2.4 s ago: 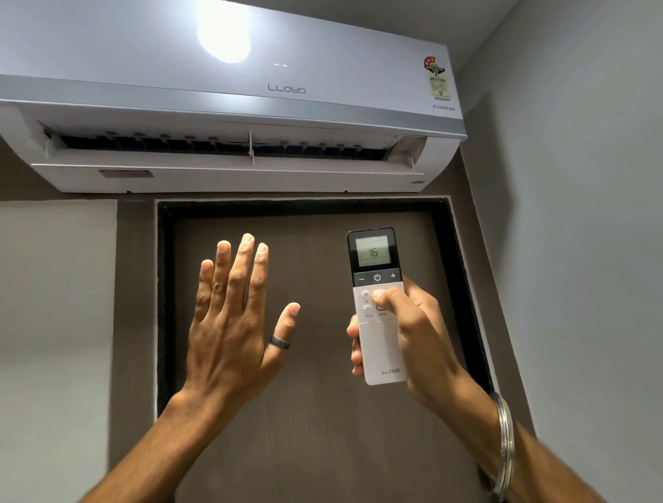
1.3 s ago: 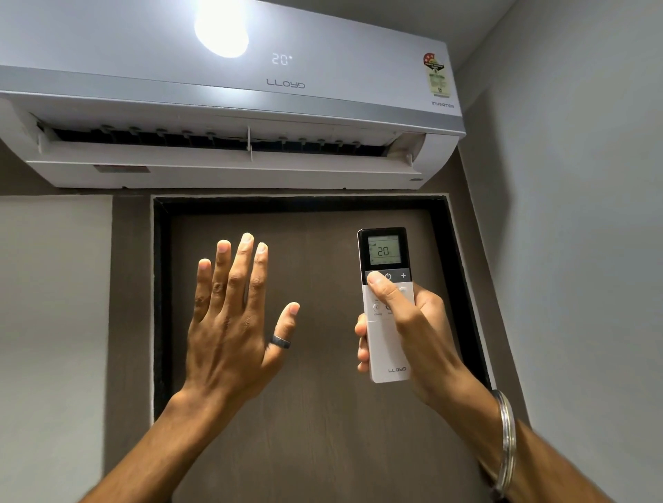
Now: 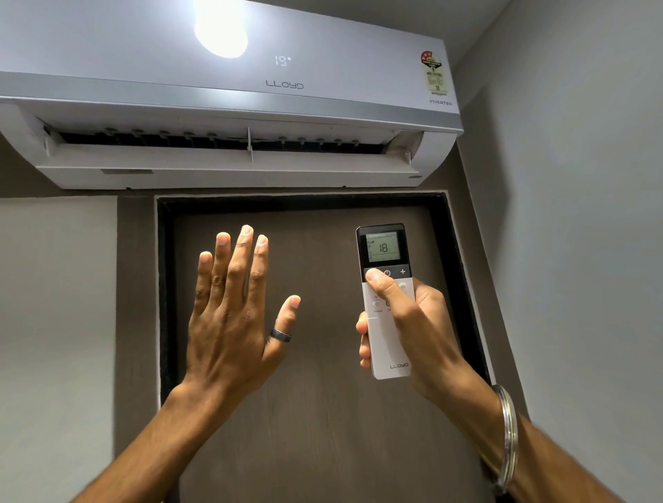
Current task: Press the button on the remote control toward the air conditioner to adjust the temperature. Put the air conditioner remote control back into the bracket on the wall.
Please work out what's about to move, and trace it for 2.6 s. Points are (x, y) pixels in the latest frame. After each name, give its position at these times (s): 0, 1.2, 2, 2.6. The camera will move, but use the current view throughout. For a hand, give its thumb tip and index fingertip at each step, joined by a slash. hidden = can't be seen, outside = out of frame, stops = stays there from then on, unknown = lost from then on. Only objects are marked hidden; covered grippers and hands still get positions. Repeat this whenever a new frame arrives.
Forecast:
white air conditioner remote control: (388, 301) (389, 302) (399, 303) (406, 341)
left hand: (291, 293)/(254, 237) (291, 295)/(254, 239) (304, 304)/(271, 248) (326, 338)/(292, 287)
right hand: (368, 271)/(373, 300) (369, 272)/(374, 301) (382, 275)/(385, 303) (385, 330)/(409, 326)

